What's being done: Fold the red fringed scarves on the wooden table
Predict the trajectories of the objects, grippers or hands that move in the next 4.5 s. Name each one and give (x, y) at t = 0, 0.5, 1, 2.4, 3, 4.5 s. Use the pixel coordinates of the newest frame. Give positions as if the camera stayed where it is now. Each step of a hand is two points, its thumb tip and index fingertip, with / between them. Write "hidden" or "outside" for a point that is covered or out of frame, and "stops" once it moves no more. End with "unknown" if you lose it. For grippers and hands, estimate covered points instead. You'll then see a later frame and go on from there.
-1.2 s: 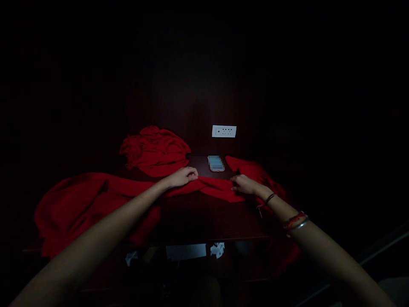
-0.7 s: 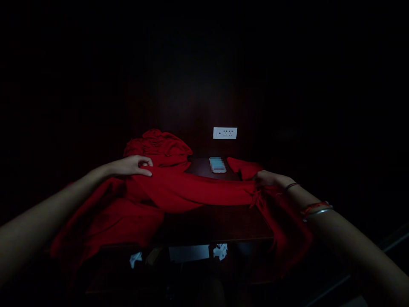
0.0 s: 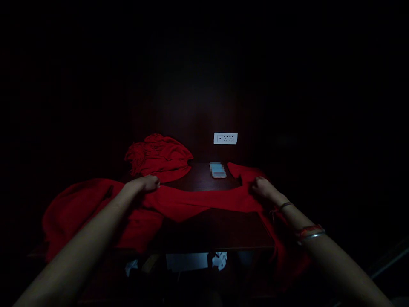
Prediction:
left hand: (158, 188)/(156, 191) (157, 184)/(155, 186) (153, 187)/(152, 187) (218, 196)/(216, 186) (216, 201)/(216, 192) unknown
right hand: (252, 187)/(252, 185) (233, 195)/(228, 193) (250, 189)/(248, 191) (263, 197)/(258, 194) (277, 209)/(272, 207) (278, 190)/(275, 184)

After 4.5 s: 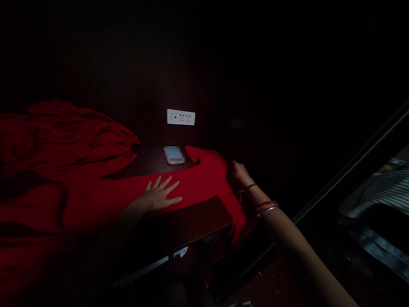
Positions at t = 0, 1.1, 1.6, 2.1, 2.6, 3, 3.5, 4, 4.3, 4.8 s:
red fringed scarf: (141, 189) (142, 192) (147, 193) (146, 194) (148, 191) (174, 171) (180, 185) (173, 184) (173, 181) (174, 185)
right hand: (233, 169)/(231, 164) (203, 180)/(201, 167) (199, 194)/(194, 182) (191, 198)/(184, 196) (189, 196)/(180, 190) (232, 168)/(225, 167) (246, 179)/(245, 174) (235, 187)/(230, 183) (229, 188)/(227, 187) (235, 188)/(232, 186)

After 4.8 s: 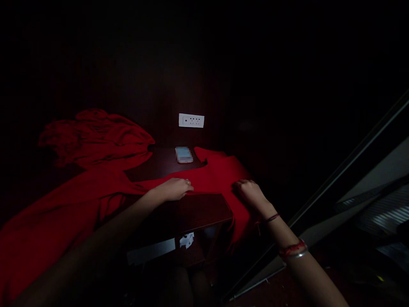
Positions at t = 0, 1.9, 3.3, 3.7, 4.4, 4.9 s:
red fringed scarf: (182, 181) (156, 188) (162, 187) stops
right hand: (238, 187)/(236, 186) (166, 201)/(164, 187) (191, 197)/(187, 189) (184, 202)/(182, 198) (175, 202)/(175, 202) (177, 199)/(179, 200)

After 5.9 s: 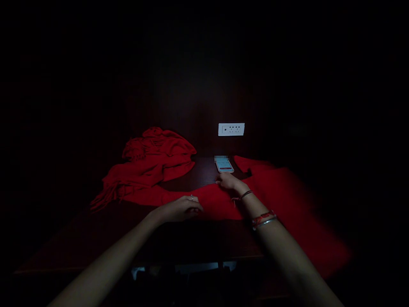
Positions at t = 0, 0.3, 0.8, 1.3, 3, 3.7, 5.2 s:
red fringed scarf: (208, 201) (209, 202) (209, 198) (206, 201) hidden (201, 200) (201, 192)
left hand: (199, 213)/(205, 214) (198, 215)/(205, 214) (199, 206)/(204, 206) (195, 223)/(200, 199) unknown
right hand: (219, 182)/(216, 184) (219, 186)/(217, 185) (215, 179)/(215, 171) (207, 195)/(209, 183) unknown

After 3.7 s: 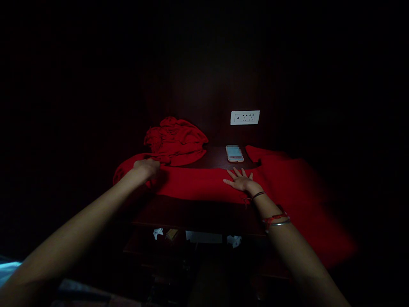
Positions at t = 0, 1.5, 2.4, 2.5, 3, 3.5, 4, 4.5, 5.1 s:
red fringed scarf: (210, 184) (210, 176) (209, 176) (208, 176) (209, 176) (209, 177) (210, 179) stops
left hand: (168, 168)/(164, 169) (197, 181)/(197, 180) (199, 188)/(200, 184) (200, 184)/(201, 183) (200, 186)/(201, 183) (200, 186)/(198, 186) (205, 183)/(208, 175) (208, 173)/(209, 174) (197, 174)/(201, 167)

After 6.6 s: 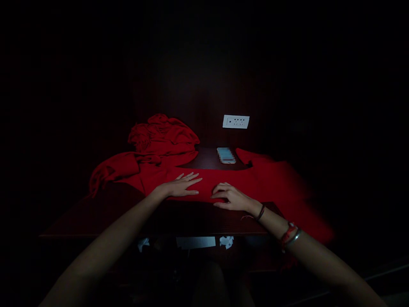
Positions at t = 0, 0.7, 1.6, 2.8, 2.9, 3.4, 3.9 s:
right hand: (216, 204)/(211, 199) (216, 205)/(214, 204) (212, 184)/(209, 173) (244, 178)/(244, 171) (249, 177)/(249, 170) (227, 194)/(225, 183) (216, 196)/(217, 183)

